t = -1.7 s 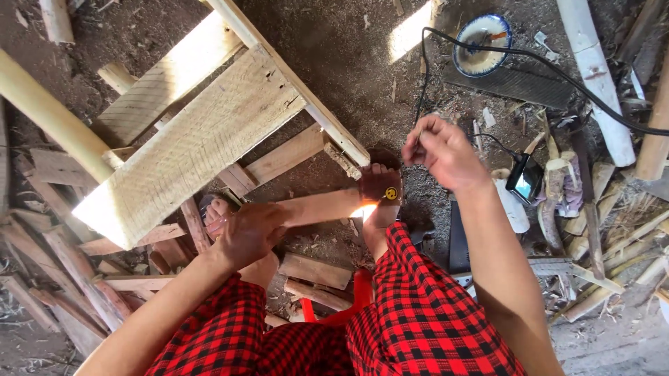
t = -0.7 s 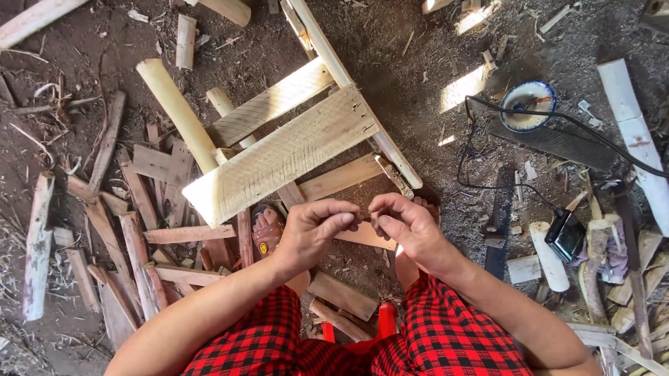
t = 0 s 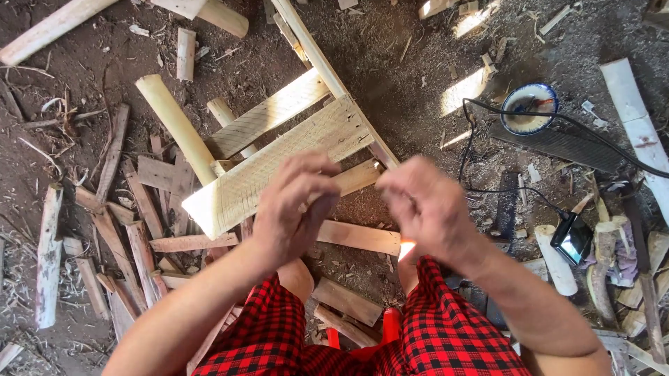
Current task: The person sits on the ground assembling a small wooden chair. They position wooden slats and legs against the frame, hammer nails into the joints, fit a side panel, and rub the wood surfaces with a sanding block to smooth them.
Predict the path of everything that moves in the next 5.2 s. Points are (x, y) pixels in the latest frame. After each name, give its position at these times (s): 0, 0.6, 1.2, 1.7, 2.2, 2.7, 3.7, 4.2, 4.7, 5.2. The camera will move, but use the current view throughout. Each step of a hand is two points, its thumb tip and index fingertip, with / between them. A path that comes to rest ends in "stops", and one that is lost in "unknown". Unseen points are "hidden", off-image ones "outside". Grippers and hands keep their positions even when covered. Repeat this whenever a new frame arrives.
small wooden chair frame: (280, 146) (281, 143) (289, 137) (272, 140) (279, 135) (278, 132) (308, 125) (296, 127) (275, 143) (275, 141)
left hand: (342, 190)/(345, 191) (347, 145)/(344, 144) (307, 119)/(310, 127) (333, 150)/(328, 152) (333, 155)/(328, 157) (321, 156)/(315, 157) (294, 113)/(295, 115) (291, 130)/(291, 130) (327, 154)/(329, 152) (335, 152)/(335, 151)
right hand: (390, 189)/(375, 191) (386, 136)/(371, 113) (359, 175)/(358, 124) (353, 200)/(361, 143) (354, 172)/(351, 148) (361, 165)/(348, 152) (396, 129)/(387, 108) (382, 152)/(372, 134) (373, 171)/(360, 158) (374, 169)/(358, 155)

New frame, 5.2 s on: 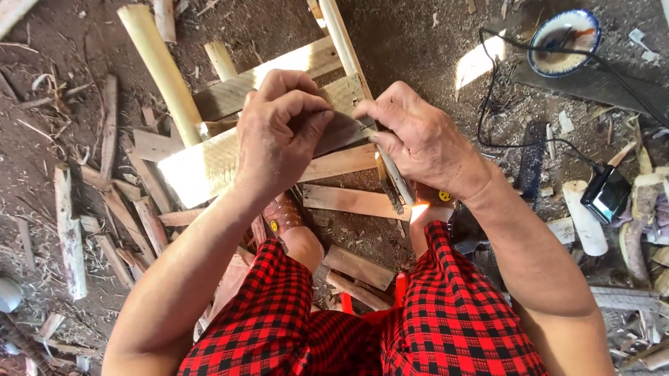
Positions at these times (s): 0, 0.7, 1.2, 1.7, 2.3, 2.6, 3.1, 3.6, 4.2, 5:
small wooden chair frame: (261, 110) (266, 111) (265, 119) (270, 119) (280, 114) (291, 110) (282, 110) (268, 110) stops
small metal nail: (363, 124) (366, 133) (366, 134) (360, 138) hidden hidden hidden (364, 132) stops
left hand: (328, 116)/(328, 115) (356, 139)/(358, 138) (369, 141)/(359, 141) (358, 127)/(349, 129) (365, 125)/(352, 124) (352, 122)/(343, 123) (361, 130)/(350, 130) (363, 131)/(351, 131) (366, 137)/(355, 139) (369, 138)/(356, 139)
right hand: (375, 132)/(355, 118) (367, 141)/(359, 124) (368, 151)/(356, 120) (375, 159)/(369, 117) (367, 175)/(366, 167) (370, 173)/(372, 171) (374, 173)/(373, 172) (374, 175)/(371, 171) (375, 171)/(374, 169) (374, 170)/(373, 167)

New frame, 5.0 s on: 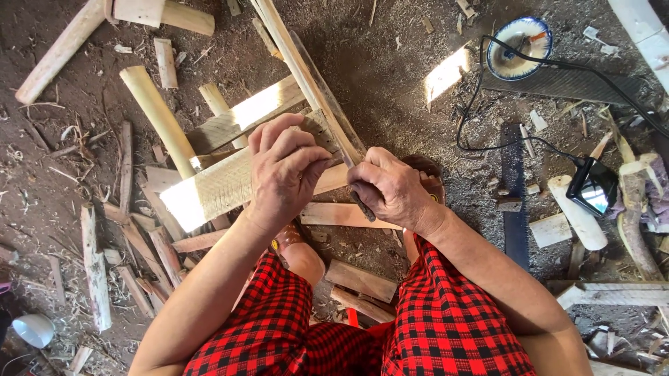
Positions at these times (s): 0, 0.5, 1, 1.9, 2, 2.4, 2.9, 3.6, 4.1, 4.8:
small wooden chair frame: (254, 140) (253, 140) (250, 145) (245, 158) stops
claw hammer with black handle: (462, 265) (462, 265) (462, 265) (490, 265) (514, 259) (401, 178) (393, 187) (394, 182) (375, 181) (394, 185)
left hand: (337, 157)/(328, 159) (331, 146)/(326, 149) (332, 146)/(323, 149) (343, 147)/(335, 143) (344, 150)/(336, 146) (343, 149)/(331, 149) (340, 151)/(329, 150) (336, 160)/(325, 147) (328, 172)/(312, 113) (325, 171)/(310, 110)
right hand: (349, 184)/(349, 182) (352, 186)/(351, 184) (423, 174)/(415, 160) (491, 287)/(504, 260) (502, 281)/(523, 261) (393, 200)/(395, 153) (380, 207)/(382, 167) (391, 205)/(392, 156) (374, 206)/(371, 163) (384, 214)/(389, 168)

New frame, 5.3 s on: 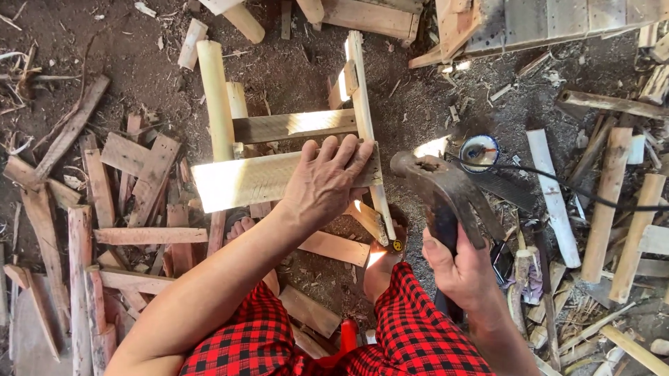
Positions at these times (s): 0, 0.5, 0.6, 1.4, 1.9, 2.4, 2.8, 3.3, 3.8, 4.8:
claw hammer with black handle: (446, 214) (449, 203) (415, 198) (452, 195) (443, 183) (422, 204) (437, 208) (424, 210) (421, 198) (451, 211)
left hand: (360, 186)/(371, 136) (360, 184)/(370, 135) (360, 186)/(369, 136) (359, 187)/(365, 134) (359, 189)/(359, 136) (358, 191)/(359, 138) (360, 192)/(359, 136) (359, 187)/(359, 136) (359, 188)/(360, 136) (351, 187)/(343, 157)
right hand: (417, 229)/(415, 225) (425, 224)/(426, 194) (409, 221)/(409, 197) (434, 214)/(437, 165) (430, 206)/(424, 162) (413, 227)/(409, 199) (417, 225)/(410, 210) (414, 228)/(412, 198) (414, 220)/(415, 194) (424, 236)/(434, 200)

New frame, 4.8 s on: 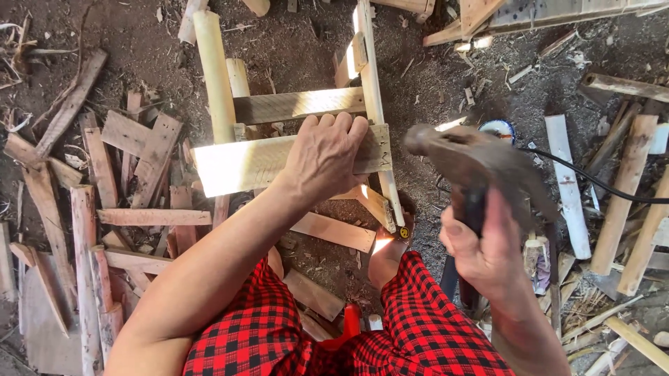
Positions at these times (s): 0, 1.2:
claw hammer with black handle: (470, 193) (448, 195)
right hand: (439, 219)/(452, 181) (439, 211)/(439, 155)

